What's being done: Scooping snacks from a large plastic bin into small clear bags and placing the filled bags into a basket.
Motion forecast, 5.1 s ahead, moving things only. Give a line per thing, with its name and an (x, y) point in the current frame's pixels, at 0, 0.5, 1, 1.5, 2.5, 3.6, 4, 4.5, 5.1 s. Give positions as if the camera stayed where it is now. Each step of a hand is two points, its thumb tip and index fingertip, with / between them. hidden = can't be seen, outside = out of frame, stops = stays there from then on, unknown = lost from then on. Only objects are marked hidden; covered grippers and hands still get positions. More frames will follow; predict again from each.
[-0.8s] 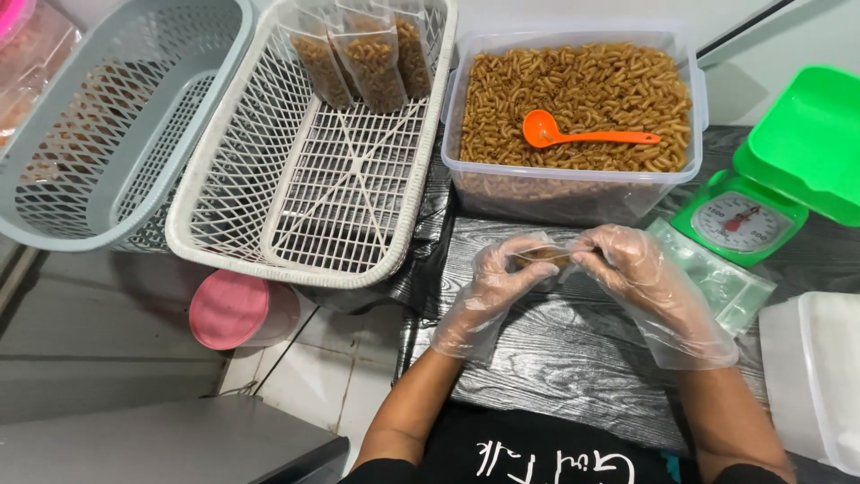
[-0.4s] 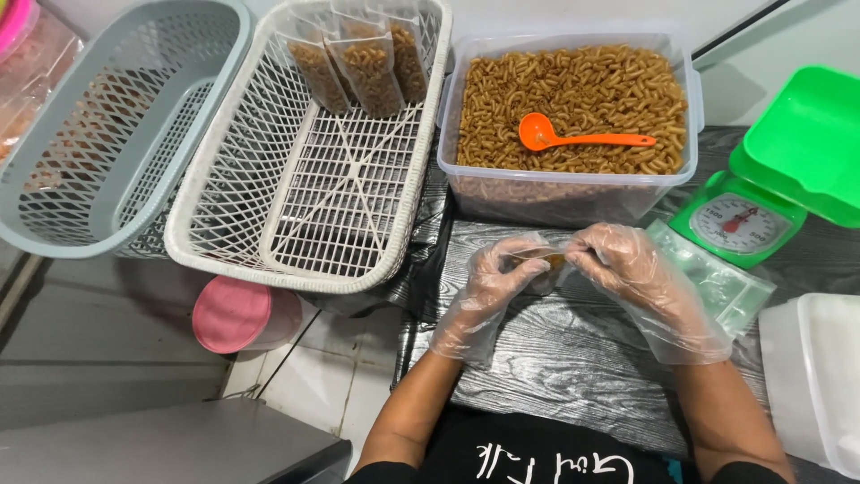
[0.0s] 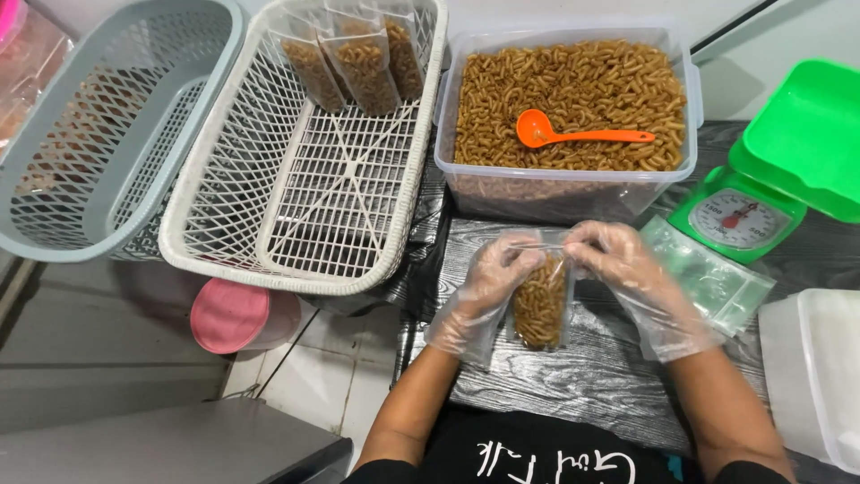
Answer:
left hand: (548, 257)/(543, 243) (551, 257)/(550, 258) (526, 262)/(522, 269) (526, 264)/(522, 269) (541, 265)/(537, 268) (546, 268)/(542, 270) (524, 266)/(530, 253) (536, 263)/(529, 273) (528, 260)/(523, 266)
right hand: (565, 250)/(564, 249) (560, 264)/(561, 265) (567, 268)/(572, 271) (565, 267)/(568, 269) (566, 268)/(567, 267) (551, 272)/(551, 268) (570, 268)/(569, 262) stops

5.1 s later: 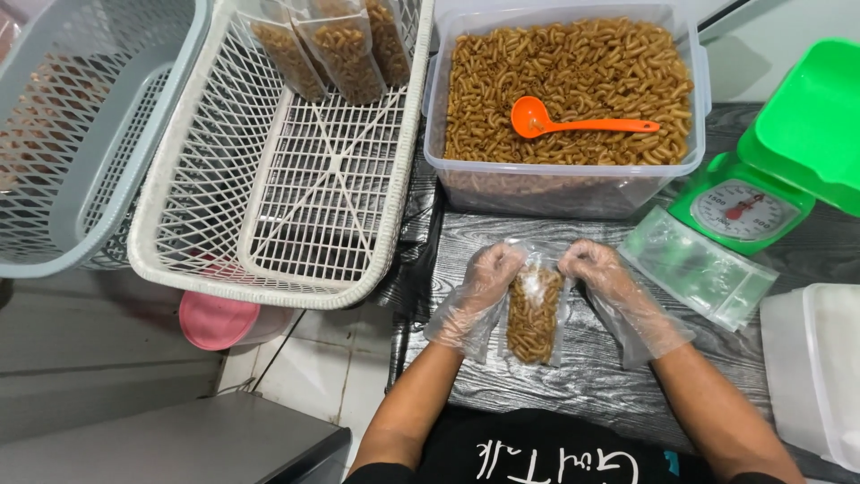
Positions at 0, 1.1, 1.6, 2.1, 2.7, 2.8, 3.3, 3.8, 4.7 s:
clear bag of snacks: (535, 308) (541, 321) (535, 302) (544, 302) (531, 306) (530, 306) (539, 298) (530, 264) (346, 73)
left hand: (523, 258)/(518, 264) (552, 273)/(545, 270) (554, 273)/(556, 261) (522, 277)/(552, 277) (524, 262)/(518, 250) (529, 264)/(526, 255) (567, 301)/(538, 254) (547, 315)/(511, 202) (325, 58)/(319, 80)
right hand: (562, 265)/(563, 260) (548, 272)/(551, 272) (587, 240)/(562, 231) (567, 262)/(572, 246) (562, 268)/(557, 261) (559, 267)/(557, 264) (566, 256)/(564, 254) (577, 228)/(567, 220) (356, 18)/(367, 36)

